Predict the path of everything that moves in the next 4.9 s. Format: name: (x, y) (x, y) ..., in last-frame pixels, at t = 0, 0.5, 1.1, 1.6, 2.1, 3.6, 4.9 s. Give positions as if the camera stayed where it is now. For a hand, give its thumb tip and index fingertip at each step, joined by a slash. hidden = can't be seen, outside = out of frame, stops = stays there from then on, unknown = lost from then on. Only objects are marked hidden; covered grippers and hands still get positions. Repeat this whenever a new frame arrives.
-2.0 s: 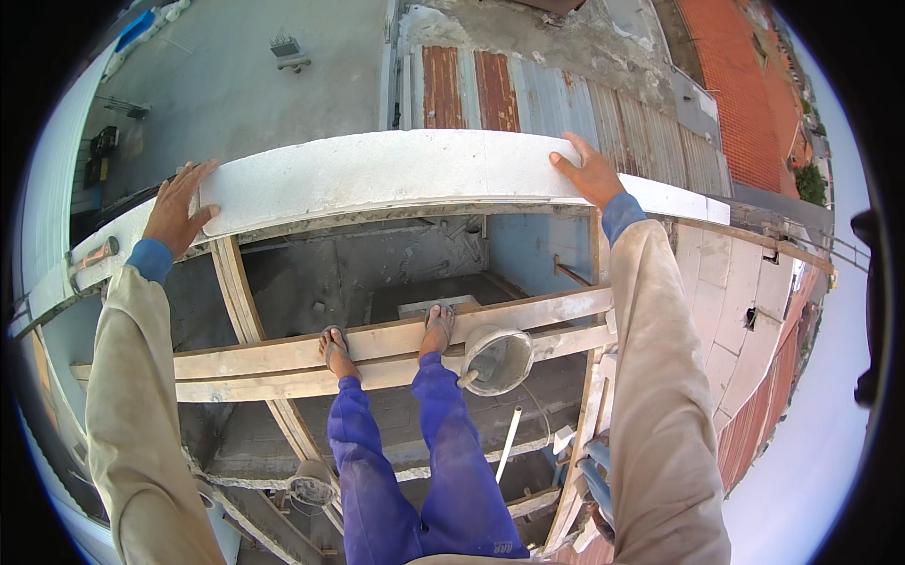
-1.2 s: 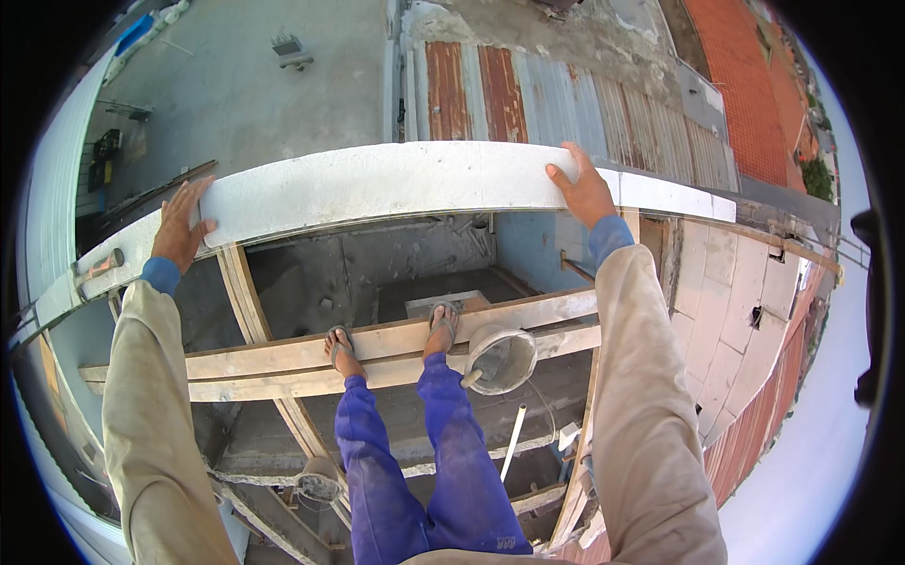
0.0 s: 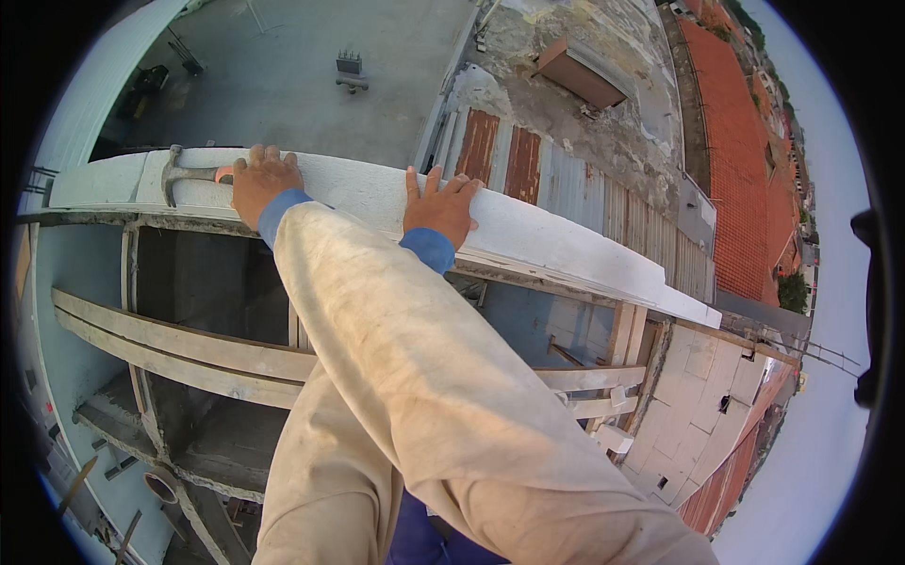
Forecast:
claw hammer with orange and black handle: (209, 175) (328, 155) (586, 303) (538, 301) (606, 310) (632, 318) (582, 333)
left hand: (469, 222)/(475, 183) (460, 226)/(467, 183) (431, 227)/(443, 183) (429, 231)/(440, 187) (437, 228)/(454, 183) (554, 247)/(570, 216) (445, 208)/(448, 180)
right hand: (239, 193)/(248, 174) (365, 242)/(392, 225) (555, 339)/(559, 340) (524, 344)/(531, 347) (586, 341)/(586, 344) (625, 327)/(615, 323) (573, 373)/(576, 355)

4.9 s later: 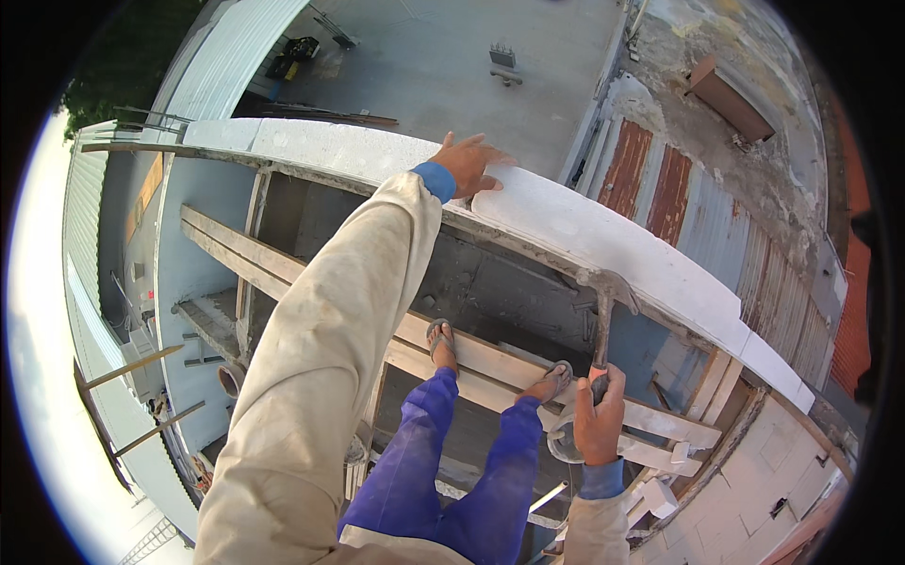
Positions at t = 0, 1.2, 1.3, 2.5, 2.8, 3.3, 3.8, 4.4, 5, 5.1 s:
claw hammer with orange and black handle: (602, 339) (521, 258) (520, 256) (540, 262) (558, 265) (641, 367) (717, 380) (701, 364) (627, 317) (613, 281)
left hand: (495, 185)/(506, 162) (487, 187)/(497, 161) (485, 186)/(496, 160) (493, 190)/(500, 166) (480, 184)/(490, 161) (527, 200)/(550, 171) (616, 241)/(633, 213) (613, 241)/(629, 217) (489, 189)/(493, 161) (493, 190)/(496, 162)
right hand: (584, 383)/(601, 367) (507, 295)/(530, 287) (508, 294)/(530, 287) (525, 291)/(547, 283) (544, 304)/(565, 295) (624, 388)/(617, 382) (718, 380)/(710, 379) (700, 370)/(692, 368) (625, 362)/(646, 337) (616, 326)/(633, 298)

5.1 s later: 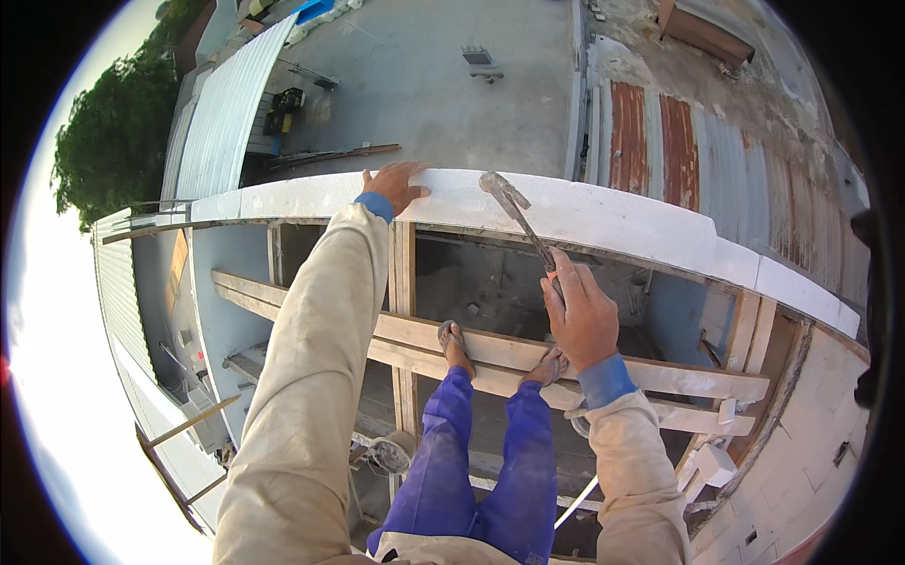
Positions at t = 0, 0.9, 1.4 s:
claw hammer with orange and black handle: (534, 240) (445, 191) (498, 199)
left hand: (426, 192)/(425, 167) (403, 459)/(402, 441) (403, 449)/(408, 438)
right hand: (547, 284)/(556, 251) (472, 204)/(464, 181) (526, 254)/(525, 216)

